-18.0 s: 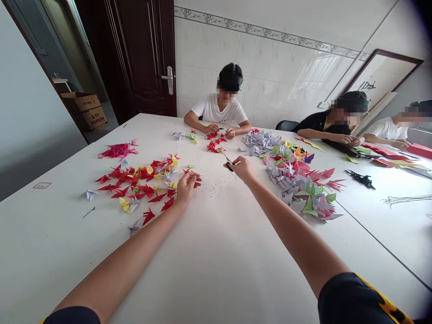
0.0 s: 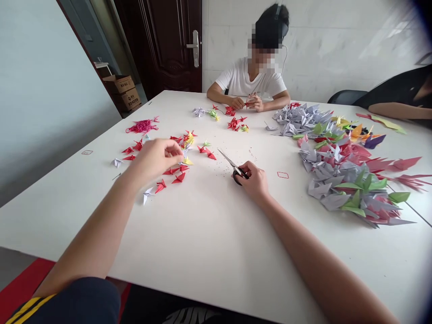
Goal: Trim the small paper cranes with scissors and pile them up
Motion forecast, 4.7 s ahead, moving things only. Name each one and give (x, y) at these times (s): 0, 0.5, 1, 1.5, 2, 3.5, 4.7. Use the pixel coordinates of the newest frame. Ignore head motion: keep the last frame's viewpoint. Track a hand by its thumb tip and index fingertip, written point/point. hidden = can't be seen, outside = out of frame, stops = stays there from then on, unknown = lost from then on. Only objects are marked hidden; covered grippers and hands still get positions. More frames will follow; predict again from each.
black-handled scissors: (236, 167) (235, 168) (237, 168) (237, 167) (236, 168) (235, 168) (238, 179)
small red paper crane: (184, 167) (187, 166) (221, 167) (221, 169) (220, 169) (218, 167) (215, 163)
left hand: (184, 155)/(181, 154) (187, 171)/(187, 169) (223, 171)/(222, 167) (223, 172)/(222, 168) (223, 171)/(222, 169) (221, 169)/(221, 166) (216, 163)/(215, 159)
right hand: (236, 176)/(240, 173) (236, 176)/(240, 173) (237, 176)/(241, 172) (237, 176)/(242, 172) (238, 176)/(242, 172) (237, 177)/(241, 173) (242, 188)/(242, 182)

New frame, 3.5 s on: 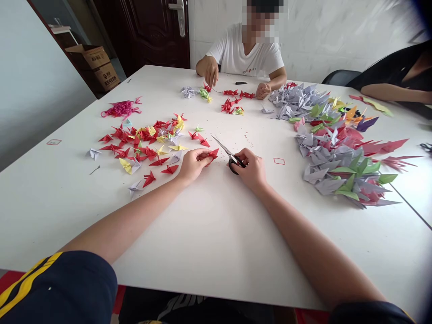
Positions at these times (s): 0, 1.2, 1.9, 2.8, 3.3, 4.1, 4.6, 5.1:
black-handled scissors: (230, 156) (233, 167) (233, 168) (232, 169) (232, 170) (229, 170) stops
left hand: (215, 157)/(215, 154) (210, 151)/(208, 146) (210, 151)/(208, 146) (206, 152)/(207, 147) (208, 149)/(205, 147) (215, 154)/(209, 145) stops
right hand: (232, 165)/(236, 160) (238, 176)/(238, 170) (237, 178)/(239, 172) (238, 179)/(238, 173) (238, 180)/(238, 174) (233, 180)/(236, 175) stops

